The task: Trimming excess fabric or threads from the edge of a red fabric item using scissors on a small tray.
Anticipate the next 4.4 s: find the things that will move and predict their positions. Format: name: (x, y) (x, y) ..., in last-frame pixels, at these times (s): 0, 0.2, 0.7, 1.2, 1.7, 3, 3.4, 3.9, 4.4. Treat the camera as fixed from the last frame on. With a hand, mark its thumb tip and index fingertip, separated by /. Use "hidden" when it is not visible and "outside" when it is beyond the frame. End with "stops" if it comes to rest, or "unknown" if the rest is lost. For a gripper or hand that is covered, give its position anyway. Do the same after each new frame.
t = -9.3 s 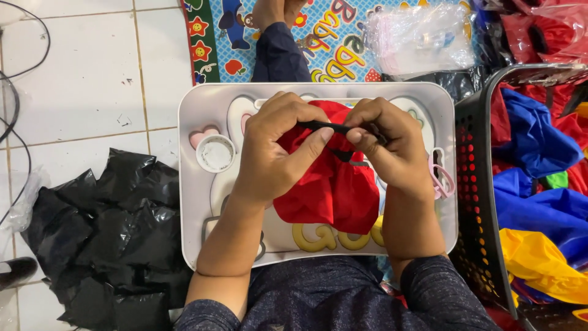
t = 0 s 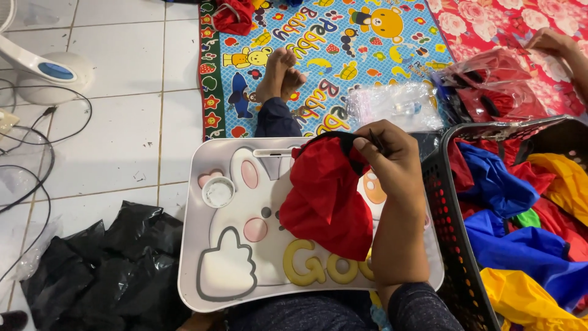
right hand: (359, 140)/(357, 138) (360, 145)/(357, 141) (334, 160)/(330, 156) (348, 156)/(346, 142) (347, 153)/(348, 145) (330, 154)/(330, 137) (333, 155)/(334, 140) (340, 161)/(342, 153) (342, 172)/(342, 171)

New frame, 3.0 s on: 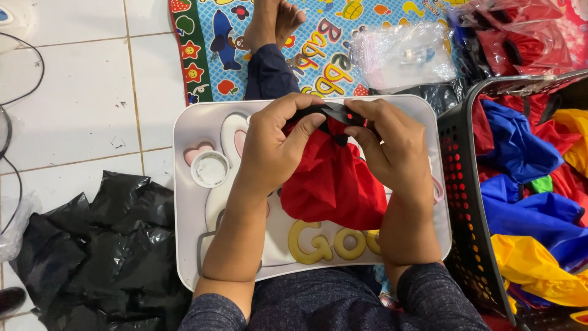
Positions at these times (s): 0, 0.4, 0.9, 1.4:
left hand: (320, 113)/(329, 107) (320, 112)/(328, 110) (322, 122)/(335, 123) (310, 118)/(318, 127)
right hand: (344, 124)/(345, 102) (348, 123)/(349, 104) (352, 129)/(354, 119) (354, 142)/(354, 141)

